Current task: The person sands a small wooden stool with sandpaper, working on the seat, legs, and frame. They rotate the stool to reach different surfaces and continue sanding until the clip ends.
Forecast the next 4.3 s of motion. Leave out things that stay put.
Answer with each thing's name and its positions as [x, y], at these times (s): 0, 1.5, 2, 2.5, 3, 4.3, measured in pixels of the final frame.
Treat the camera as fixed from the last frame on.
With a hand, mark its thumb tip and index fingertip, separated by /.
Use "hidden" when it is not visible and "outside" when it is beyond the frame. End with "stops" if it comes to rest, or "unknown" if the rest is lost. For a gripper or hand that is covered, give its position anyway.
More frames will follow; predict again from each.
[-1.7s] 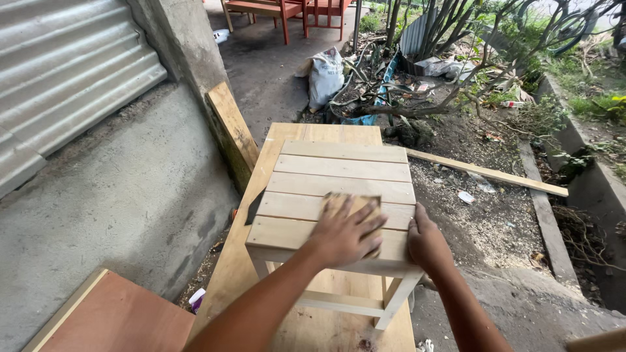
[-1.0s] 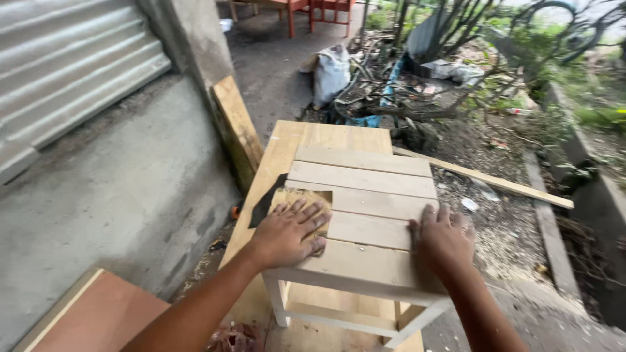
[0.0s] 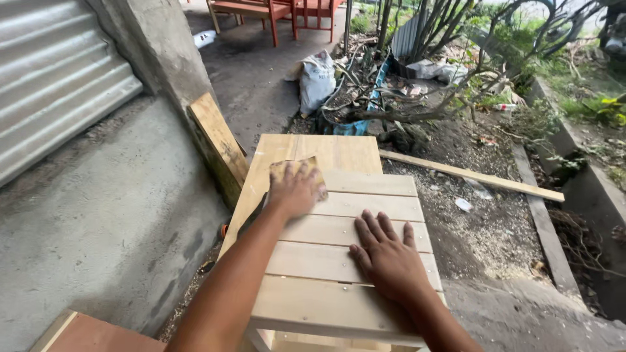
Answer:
small wooden stool: [342, 259] [343, 260] [342, 262] [330, 262] [325, 261] [322, 248]
tan-backed sandpaper piece: [296, 176] [339, 176] [361, 185] [383, 185] [377, 179] [401, 227]
left hand: [325, 185]/[317, 165] [363, 189]/[361, 172] [382, 199]/[385, 186] [399, 200]/[399, 184] [395, 191]/[397, 174] [424, 251]/[424, 237]
right hand: [353, 246]/[361, 218] [405, 206]/[421, 188] [412, 207]/[419, 199] [410, 209]/[407, 212] [409, 212]/[400, 214] [408, 252]/[391, 248]

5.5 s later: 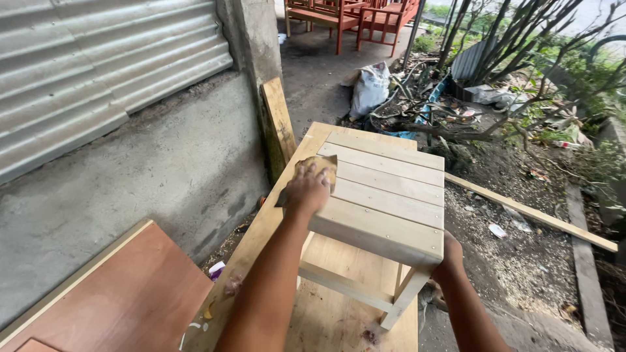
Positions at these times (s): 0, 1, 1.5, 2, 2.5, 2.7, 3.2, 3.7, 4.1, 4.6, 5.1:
tan-backed sandpaper piece: [315, 174] [320, 186] [302, 205] [299, 203] [286, 249] [282, 235] [295, 180] [289, 204] [283, 206] [314, 241] [308, 243]
left hand: [324, 176]/[325, 163] [321, 200]/[310, 180] [317, 232]/[290, 197] [298, 248]/[293, 200] [297, 241]/[296, 241] [290, 230]/[295, 232] [301, 175]/[301, 173] [316, 221]/[317, 203] [311, 225]/[307, 219] [357, 254]/[355, 260] [345, 254]/[342, 252]
right hand: [439, 231]/[427, 227] [460, 243]/[448, 240] [460, 238]/[448, 230] [458, 238]/[448, 233] [433, 276]/[420, 273] [427, 268]/[418, 265] [447, 228]/[428, 240] [445, 225]/[426, 240] [444, 219]/[425, 235] [446, 226]/[426, 237] [441, 233]/[423, 246]

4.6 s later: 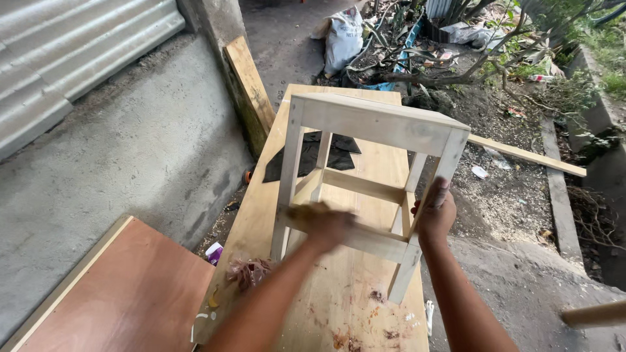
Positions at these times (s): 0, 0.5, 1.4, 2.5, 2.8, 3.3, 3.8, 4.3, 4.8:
tan-backed sandpaper piece: [311, 215] [306, 218] [298, 226] [364, 214] [361, 215] [371, 214] [383, 217] [376, 217] [370, 216]
left hand: [357, 222]/[355, 227] [345, 224]/[341, 222] [341, 225]/[329, 238] [374, 206]/[365, 221] [382, 214]/[378, 221] [398, 213]/[386, 220] [402, 217]/[393, 221] stops
right hand: [446, 183]/[425, 196] [441, 191]/[422, 205] [447, 193]/[425, 206] [447, 155]/[422, 176] [440, 160]/[426, 175] [442, 156]/[423, 174] [443, 156]/[421, 179] [445, 158]/[426, 179] [445, 157]/[426, 177]

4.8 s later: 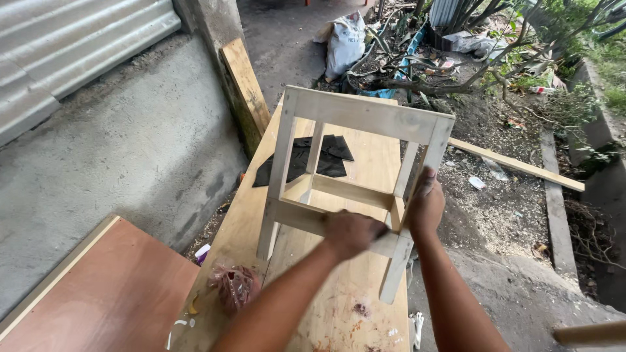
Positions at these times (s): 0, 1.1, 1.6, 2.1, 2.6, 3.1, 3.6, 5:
tan-backed sandpaper piece: [356, 227] [323, 211] [307, 212] [306, 213] [365, 234] [357, 232] [292, 233] [292, 214]
left hand: [386, 230]/[381, 233] [357, 214]/[350, 215] [333, 213]/[328, 212] [347, 214]/[342, 221] [391, 230]/[382, 240] [385, 233]/[375, 242] [330, 236]/[319, 234] [309, 221]/[309, 213]
right hand: [433, 170]/[415, 189] [433, 162]/[414, 184] [431, 169]/[416, 191] [431, 172]/[414, 189] [432, 172]/[415, 189] [432, 174]/[414, 196] [432, 193]/[415, 210] [437, 172]/[418, 190]

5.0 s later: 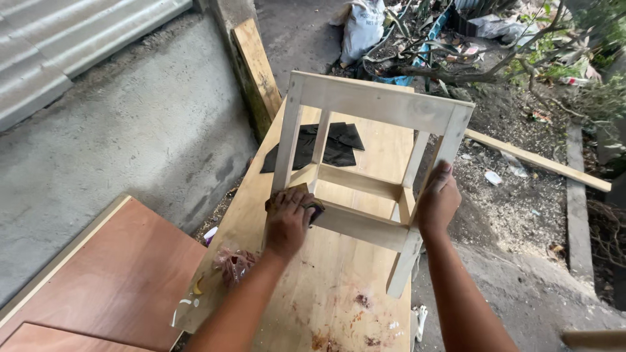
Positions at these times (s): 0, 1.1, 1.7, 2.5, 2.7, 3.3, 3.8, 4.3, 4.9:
small wooden stool: [364, 176] [363, 171] [363, 169] [367, 166] [372, 165] [375, 161] [371, 162] [369, 167] [349, 184]
tan-backed sandpaper piece: [296, 201] [296, 208] [358, 228] [284, 187] [252, 155] [283, 191] [281, 187] [277, 163] [352, 222]
left hand: [313, 209]/[314, 202] [320, 211]/[324, 203] [372, 233]/[373, 224] [298, 185]/[298, 175] [268, 172]/[266, 161] [289, 206]/[281, 190] [287, 191]/[282, 177] [315, 163]/[308, 144] [372, 230]/[367, 237]
right hand: [449, 165]/[429, 183] [442, 154]/[423, 171] [437, 149]/[421, 169] [445, 146]/[431, 170] [452, 142]/[436, 168] [452, 147]/[436, 161] [449, 146]/[433, 165] [449, 155]/[431, 171] [471, 179]/[422, 180]

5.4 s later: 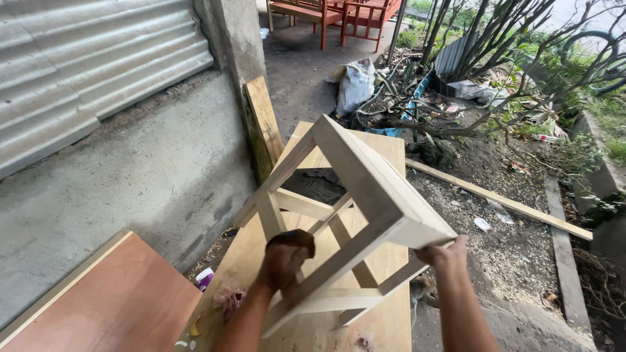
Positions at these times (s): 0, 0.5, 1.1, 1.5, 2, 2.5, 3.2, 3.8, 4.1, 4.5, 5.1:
small wooden stool: [337, 225] [378, 233] [383, 240] [373, 234] [359, 239] [361, 234] [363, 244] [355, 237] stops
tan-backed sandpaper piece: [291, 242] [288, 240] [295, 198] [293, 185] [279, 172] [266, 155] [319, 160] [404, 186] [333, 173] [315, 167] [419, 189]
left hand: [304, 252]/[305, 258] [307, 255]/[306, 260] [299, 187]/[307, 197] [303, 175]/[301, 182] [291, 164]/[296, 167] [271, 154]/[271, 162] [361, 174]/[358, 154] [408, 203]/[418, 189] [371, 184]/[372, 174] [355, 181]/[350, 159] [421, 214]/[422, 208]
right hand: [466, 239]/[435, 233] [477, 215]/[439, 226] [462, 188]/[427, 196] [460, 205]/[451, 219] [454, 217]/[432, 233] [455, 209]/[432, 228] [459, 214]/[435, 230] [456, 215]/[431, 228] [453, 217]/[428, 226] stops

